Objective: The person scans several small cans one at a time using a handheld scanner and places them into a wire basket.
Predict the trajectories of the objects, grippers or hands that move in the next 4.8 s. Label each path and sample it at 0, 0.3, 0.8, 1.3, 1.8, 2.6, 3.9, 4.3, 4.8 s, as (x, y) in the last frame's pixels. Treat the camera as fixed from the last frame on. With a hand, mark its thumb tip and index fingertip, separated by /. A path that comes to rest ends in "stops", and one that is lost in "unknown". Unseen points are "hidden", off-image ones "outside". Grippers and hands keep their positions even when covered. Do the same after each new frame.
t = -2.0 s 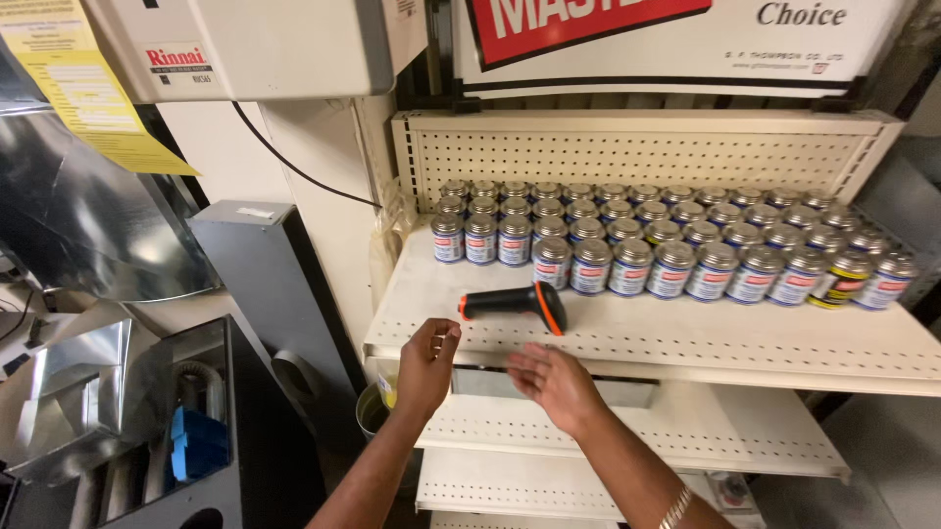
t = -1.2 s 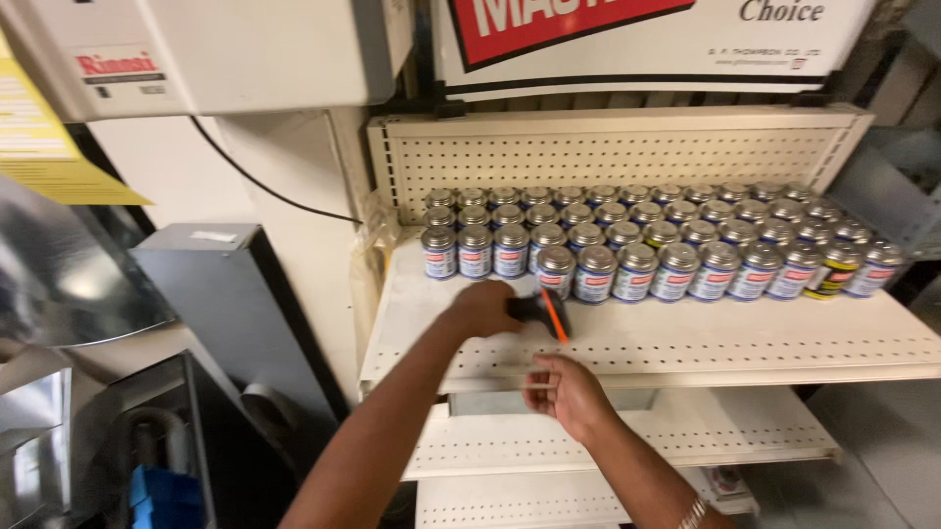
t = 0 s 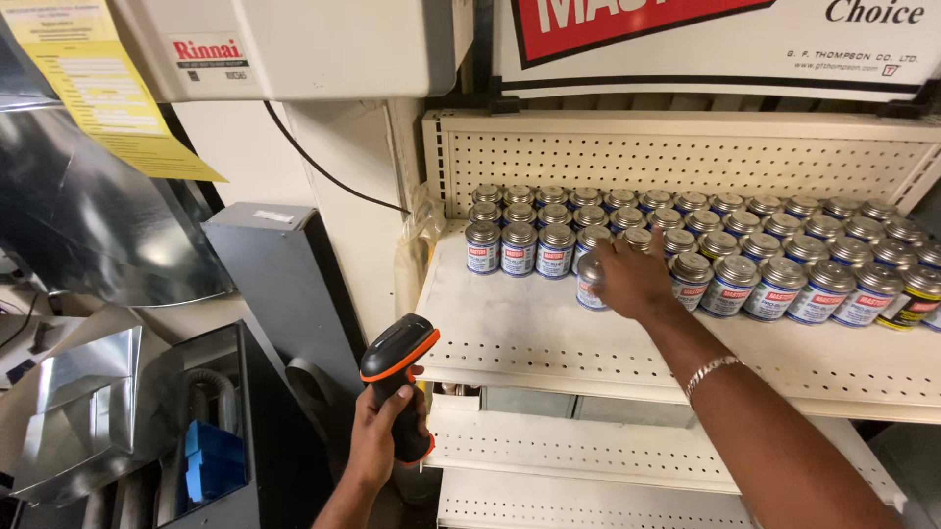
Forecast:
black and orange barcode scanner: (398, 381) (426, 380) (510, 405) (639, 432) (787, 477) (752, 493) (707, 514) outside outside
small blue and white can: (593, 281) (591, 286) (783, 356) (868, 415) (865, 416) (816, 431) outside outside outside
left hand: (408, 385)/(422, 374) (432, 388)/(446, 375) (525, 417)/(538, 404) (659, 458)/(664, 452) outside/(787, 488) outside/(744, 518) outside outside outside
right hand: (591, 290)/(595, 248) (578, 317)/(593, 264) (836, 321)/(775, 314) (868, 378)/(799, 361) (836, 370)/(806, 372) (798, 389)/(765, 384) outside outside outside

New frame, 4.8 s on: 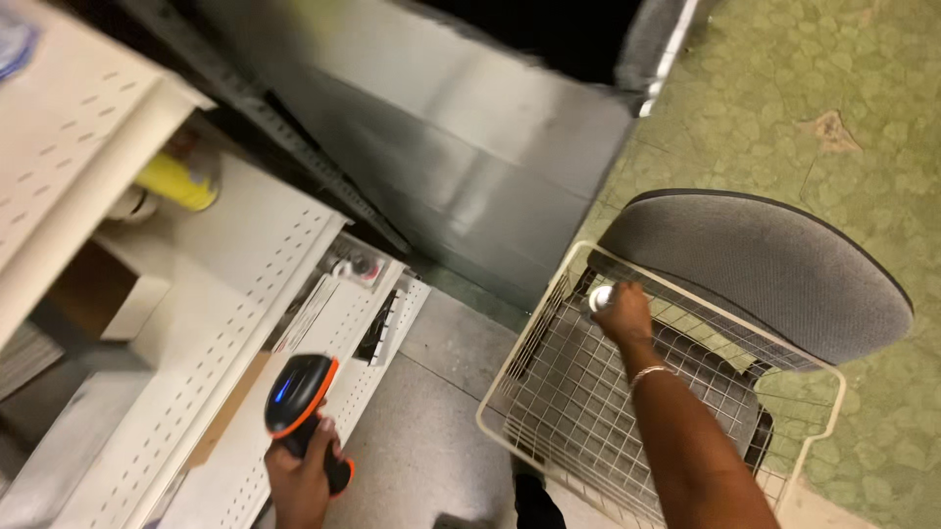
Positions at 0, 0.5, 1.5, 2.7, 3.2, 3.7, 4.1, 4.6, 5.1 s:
black and orange barcode scanner: (304, 413) (324, 394) outside outside outside outside outside outside (173, 488)
small blue and white can: (601, 301) (585, 299) hidden hidden hidden hidden hidden hidden (584, 288)
small blue and white can: outside outside outside outside outside outside outside outside (480, 286)
left hand: (329, 416)/(330, 412) (346, 401)/(345, 390) outside outside outside outside outside outside (211, 517)/outside
right hand: (589, 318)/(613, 290) (578, 312)/(597, 285) (237, 249)/(247, 229) outside outside outside outside outside (504, 311)/(478, 252)

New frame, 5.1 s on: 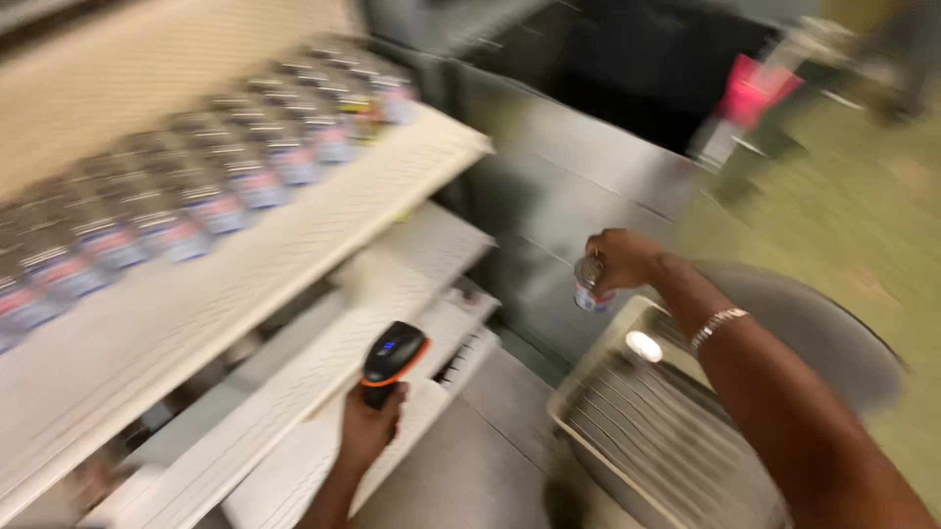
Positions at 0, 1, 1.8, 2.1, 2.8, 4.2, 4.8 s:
black and orange barcode scanner: (391, 363) (467, 325) (295, 378) (179, 437) (101, 462) (215, 412) (261, 378)
small blue and white can: (591, 284) (663, 357) hidden hidden hidden hidden hidden
small blue and white can: (174, 232) (174, 232) (174, 232) (174, 232) (135, 223) (306, 185) (316, 228)
left hand: (407, 386)/(403, 403) (480, 334)/(474, 337) (315, 400)/(304, 412) (210, 454)/(205, 465) (147, 467)/(142, 477) (256, 427)/(257, 435) (269, 423)/(248, 403)
right hand: (605, 299)/(590, 267) (654, 376)/(669, 356) (399, 212)/(401, 199) (213, 221)/(200, 187) (138, 230)/(97, 177) (326, 151)/(276, 167) (292, 214)/(294, 210)

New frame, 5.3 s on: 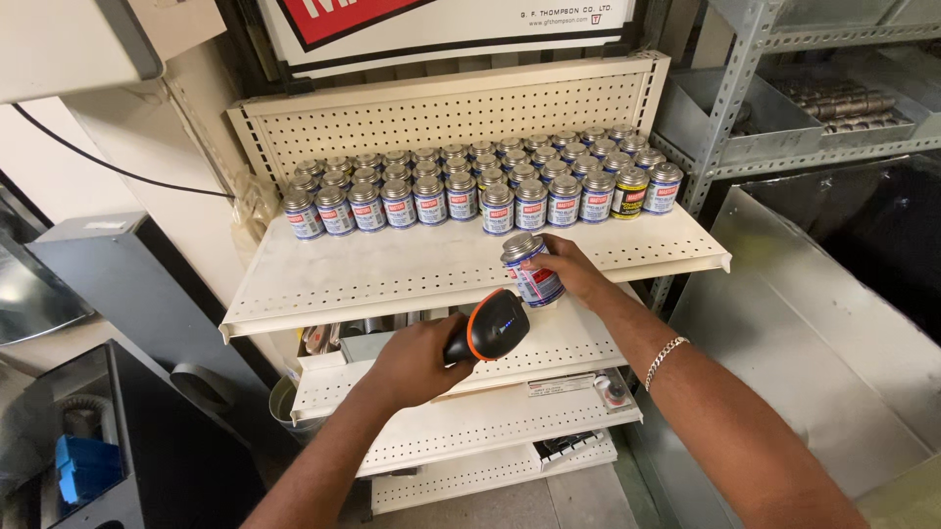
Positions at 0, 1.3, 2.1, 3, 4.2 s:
black and orange barcode scanner: (490, 329) (556, 406) (646, 476) (486, 344) (364, 333)
small blue and white can: (532, 270) outside outside hidden hidden
left hand: (473, 365)/(465, 342) (567, 425)/(569, 421) (653, 495)/(654, 493) (499, 362)/(498, 375) (386, 345)/(382, 351)
right hand: (522, 266)/(517, 248) outside/(820, 499) outside (686, 333)/(693, 328) (493, 221)/(480, 190)

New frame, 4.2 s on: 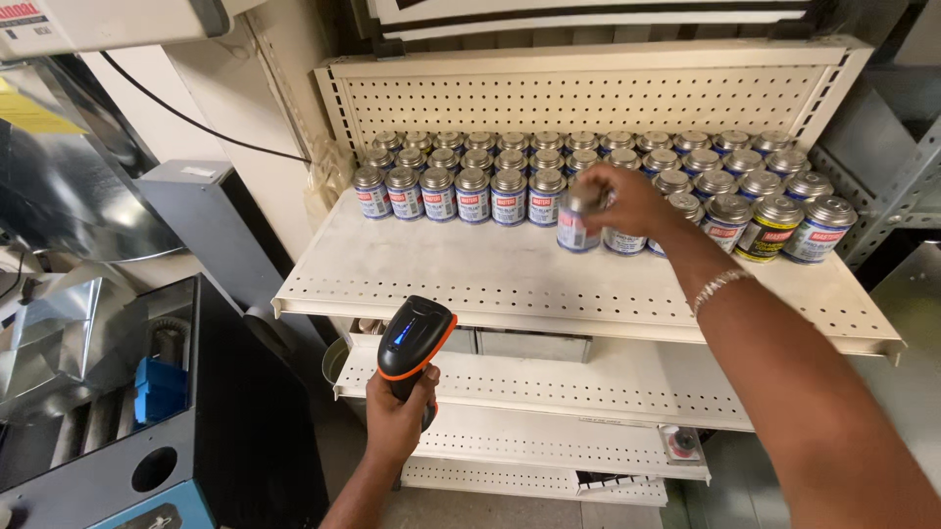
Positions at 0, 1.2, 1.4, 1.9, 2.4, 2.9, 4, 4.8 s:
black and orange barcode scanner: (413, 348) (521, 380) (540, 387) (544, 341) (639, 457) (661, 499) (618, 432) (426, 307)
small blue and white can: (579, 216) (601, 315) (612, 314) (690, 386) outside outside outside outside
left hand: (435, 368)/(429, 372) (486, 421)/(492, 378) (503, 427)/(508, 382) (535, 390)/(531, 372) (650, 479)/(646, 478) (670, 518)/(666, 515) (629, 453)/(623, 443) (441, 326)/(436, 350)
right hand: (587, 236)/(578, 196) (584, 292)/(584, 267) (594, 290)/(590, 266) (660, 392)/(669, 339) outside outside outside (654, 226)/(631, 178)

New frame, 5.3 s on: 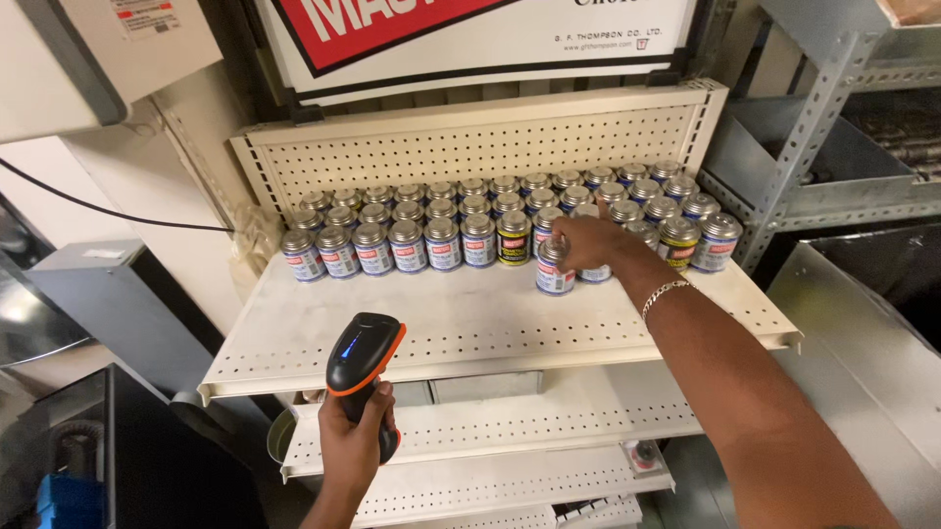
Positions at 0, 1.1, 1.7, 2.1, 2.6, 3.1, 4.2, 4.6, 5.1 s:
black and orange barcode scanner: (365, 370) (526, 469) (657, 502) outside outside outside (554, 455) (446, 409) (450, 389)
small blue and white can: (554, 266) (616, 409) (786, 460) outside outside outside hidden hidden hidden
small blue and white can: (594, 267) (594, 267) (594, 267) (594, 267) (594, 267) (594, 267) (594, 267) (594, 267) (613, 245)
left hand: (382, 386)/(382, 395) (474, 503)/(492, 469) outside/(618, 503) outside outside outside (575, 483)/(570, 497) (464, 431)/(462, 447) (472, 409)/(465, 416)
right hand: (556, 272)/(556, 245) (602, 369)/(611, 336) (729, 407)/(736, 372) outside outside outside (793, 433)/(796, 419) (639, 253)/(650, 218) (602, 251)/(611, 216)

